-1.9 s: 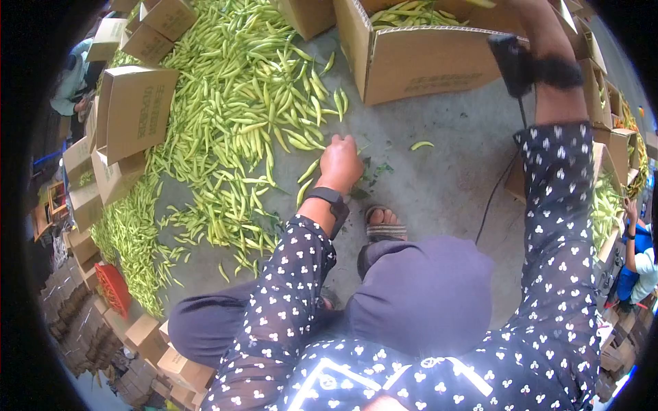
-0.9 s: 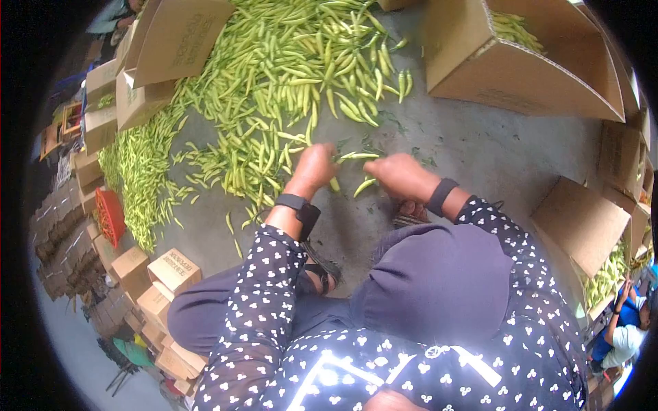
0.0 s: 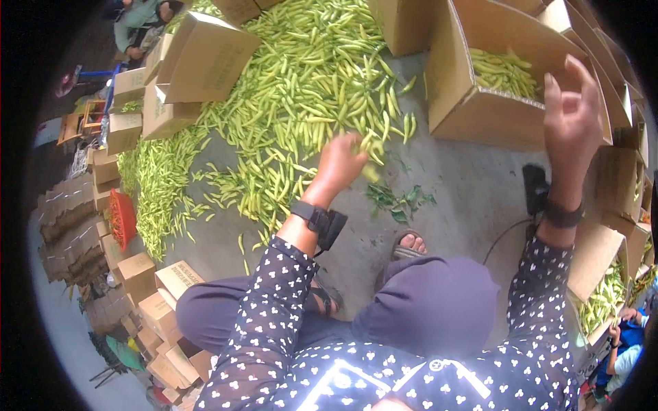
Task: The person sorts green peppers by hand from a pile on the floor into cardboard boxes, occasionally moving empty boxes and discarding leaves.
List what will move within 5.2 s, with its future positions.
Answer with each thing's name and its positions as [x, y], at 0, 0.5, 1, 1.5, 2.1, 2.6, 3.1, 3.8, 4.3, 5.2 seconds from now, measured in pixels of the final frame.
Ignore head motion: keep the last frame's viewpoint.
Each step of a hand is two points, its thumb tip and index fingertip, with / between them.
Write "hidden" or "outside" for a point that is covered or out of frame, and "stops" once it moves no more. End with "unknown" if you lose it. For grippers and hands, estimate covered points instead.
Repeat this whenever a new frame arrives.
few green peppers: [368, 159] [343, 26] hidden hidden hidden hidden hidden hidden hidden hidden
bunch of green peppers: hidden hidden hidden hidden hidden hidden hidden [301, 95] [297, 63] [451, 45]
left hand: [363, 152]/[360, 141] [340, 46]/[334, 46] [310, 240]/[284, 236] [159, 203]/[154, 193] [245, 233]/[233, 225] [235, 260]/[234, 261] [261, 102]/[238, 90] [298, 120]/[283, 79] [293, 96]/[278, 44] [398, 22]/[409, 6]
right hand: [552, 78]/[565, 64] [395, 179]/[390, 167] [346, 258]/[333, 253] [367, 198]/[360, 188] [388, 166]/[377, 156] [388, 101]/[391, 85] [338, 56]/[377, 46] [294, 91]/[328, 74] [297, 68]/[328, 51] [501, 25]/[505, 24]

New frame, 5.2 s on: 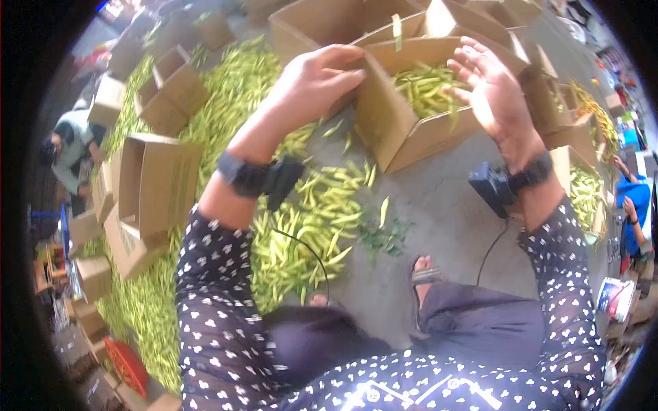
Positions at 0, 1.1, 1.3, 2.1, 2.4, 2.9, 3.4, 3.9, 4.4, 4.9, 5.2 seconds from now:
bunch of green peppers: hidden [293, 223] [301, 210] [460, 73] [423, 96] hidden hidden hidden hidden hidden hidden
bunch of green peppers: hidden hidden hidden hidden hidden hidden [267, 158] [294, 200] [308, 171] [413, 34] [459, 88]
left hand: [362, 80]/[359, 55] [306, 249]/[271, 212] [312, 243]/[282, 201] [466, 91]/[487, 52] [400, 94]/[400, 63] [216, 158]/[200, 148] [253, 156]/[240, 141] [275, 235]/[243, 194] [316, 216]/[295, 173] [402, 71]/outside [432, 120]/[448, 95]
right hand: [468, 46]/[459, 40] [293, 222]/[309, 198] [300, 213]/[311, 193] [469, 64]/[467, 56] [443, 59]/[453, 34] [301, 134]/[306, 115] [272, 159]/[270, 129] [301, 169]/[323, 142] [301, 178]/[311, 157] [422, 5]/outside [474, 100]/[469, 76]

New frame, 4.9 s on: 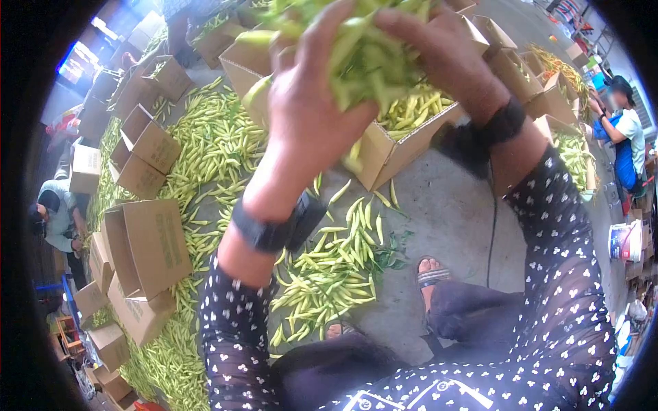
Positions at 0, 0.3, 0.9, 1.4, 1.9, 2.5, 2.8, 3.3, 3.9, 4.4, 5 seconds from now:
cardboard box of green peppers: [403, 132] [403, 132] [403, 132] [403, 132] [403, 132] [400, 107] [415, 103] [507, 91] stops
large empty cardboard box: [247, 72] [247, 72] [247, 72] [247, 72] [247, 72] [247, 72] [247, 72] [247, 72] [247, 72] [185, 169] [180, 232]
medium empty cardboard box: [428, 26] [428, 26] [428, 26] [428, 26] [428, 26] [428, 26] [428, 26] [428, 26] [428, 26] [260, 72] [199, 149]
bunch of green peppers: [365, 51] [422, 91] [423, 94] hidden hidden hidden hidden hidden hidden hidden hidden
bunch of green peppers: hidden hidden [323, 280] [312, 263] [299, 130] [414, 93] hidden hidden hidden hidden hidden
left hand: [363, 95]/[347, 5] [404, 133]/[413, 103] [301, 351]/[258, 327] [327, 283]/[300, 252] [325, 176]/[300, 120] [365, 116]/[327, 104] [387, 123]/[382, 100] [505, 125]/[495, 108] [326, 64]/[320, 27] [180, 199]/[166, 203] [347, 176]/[323, 144]
right hand: [368, 22]/[358, 1] [440, 99]/[429, 76] [354, 236]/[351, 198] [314, 260]/[311, 242] [322, 121]/[314, 96] [466, 78]/[466, 65] [491, 78]/[478, 66] [554, 93]/[550, 88] [422, 26]/[436, 8] [341, 119]/[334, 108] [427, 66]/[443, 66]

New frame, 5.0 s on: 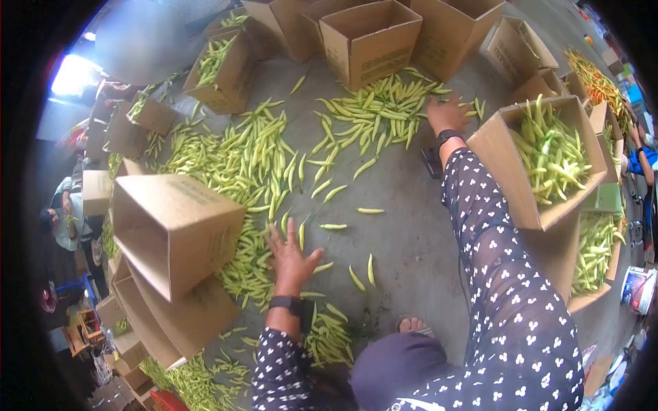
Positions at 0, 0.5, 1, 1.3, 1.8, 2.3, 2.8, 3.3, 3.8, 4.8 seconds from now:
medium empty cardboard box: [175, 231] [175, 231] [175, 231] [175, 231] [175, 231] [175, 231] [175, 231] [175, 231] [172, 233] [165, 406]
small cardboard box: [370, 43] [370, 43] [326, 49] [330, 45] [330, 45] [357, 39] [263, 93] [253, 197] [323, 158] [306, 250]
left hand: [317, 255]/[292, 220] [324, 249]/[282, 217] [324, 249]/[281, 215] [324, 249]/[282, 216] [323, 246]/[282, 213] [320, 247]/[280, 213] [320, 246]/[282, 213] [282, 260]/[262, 241] [185, 273]/[170, 263] [159, 410]/[152, 406]
right hand: [431, 99]/[454, 95] [434, 86]/[459, 85] [335, 99]/[340, 90] [421, 94]/[438, 94] [290, 67]/[309, 43] [382, 61]/[381, 57] [328, 104]/[328, 104] [298, 207]/[298, 207] [348, 191]/[350, 189] [381, 273]/[367, 271]

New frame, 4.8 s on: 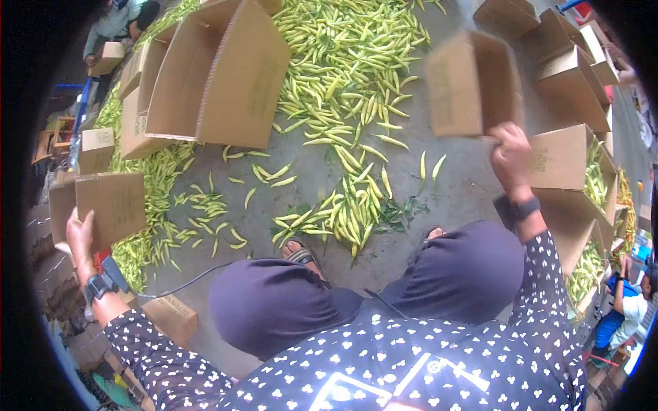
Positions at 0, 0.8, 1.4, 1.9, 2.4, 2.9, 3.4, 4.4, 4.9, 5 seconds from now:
large empty cardboard box: [236, 77] [212, 86] [91, 171] [118, 244] stops
medium empty cardboard box: [101, 209] [167, 264] stops
small cardboard box: [475, 87] [436, 111] [381, 91] [443, 111] [430, 87] stops
bunch of green peppers: hidden hidden hidden hidden hidden hidden hidden [298, 99] [315, 103] [319, 96]
left hand: [89, 210]/[85, 202] [163, 130]/[155, 116] [69, 220]/[59, 214] [346, 254]/[373, 245] [281, 136]/[285, 128] [324, 232]/[329, 220] [313, 185]/[317, 178] [275, 111]/[260, 91] [314, 119]/[307, 86] [315, 119]/[312, 84]
right hand: [502, 142]/[493, 135] [457, 164]/[453, 157] [409, 147]/[401, 142] [456, 163]/[448, 156] [419, 128]/[417, 101] [358, 254]/[353, 251] [362, 182]/[368, 168] [339, 82]/[347, 65] [312, 95]/[324, 90] [317, 94]/[323, 86]

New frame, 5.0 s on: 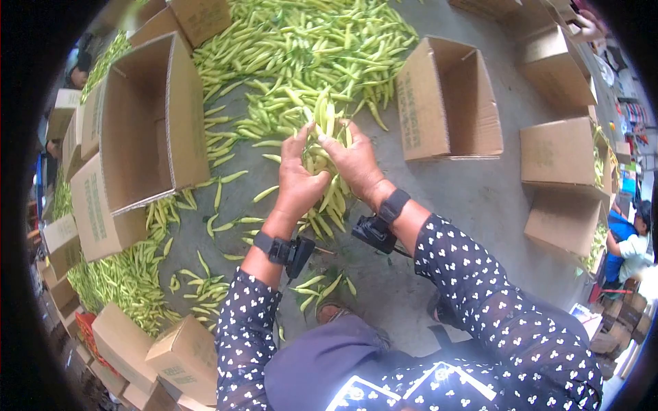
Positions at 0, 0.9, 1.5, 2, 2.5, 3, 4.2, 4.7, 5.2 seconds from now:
bunch of green peppers: [322, 139] [455, 91] hidden hidden hidden hidden hidden hidden hidden
bunch of green peppers: hidden hidden hidden hidden hidden [303, 193] [441, 150] [468, 93] hidden
left hand: [323, 170]/[309, 123] [447, 93]/[450, 56] [313, 310]/[291, 288] [283, 288]/[279, 281] [225, 290]/[187, 285] [253, 254]/[249, 239] [386, 166]/[434, 131] [309, 211]/[312, 207] [279, 227]/[272, 194]
right hand: [320, 137]/[323, 124] [481, 91]/[488, 76] [349, 293]/[332, 286] [344, 280]/[329, 275] [325, 186]/[336, 151] [315, 207]/[299, 184] [435, 126]/[433, 99] [455, 150]/[451, 129] [403, 209]/[388, 188]

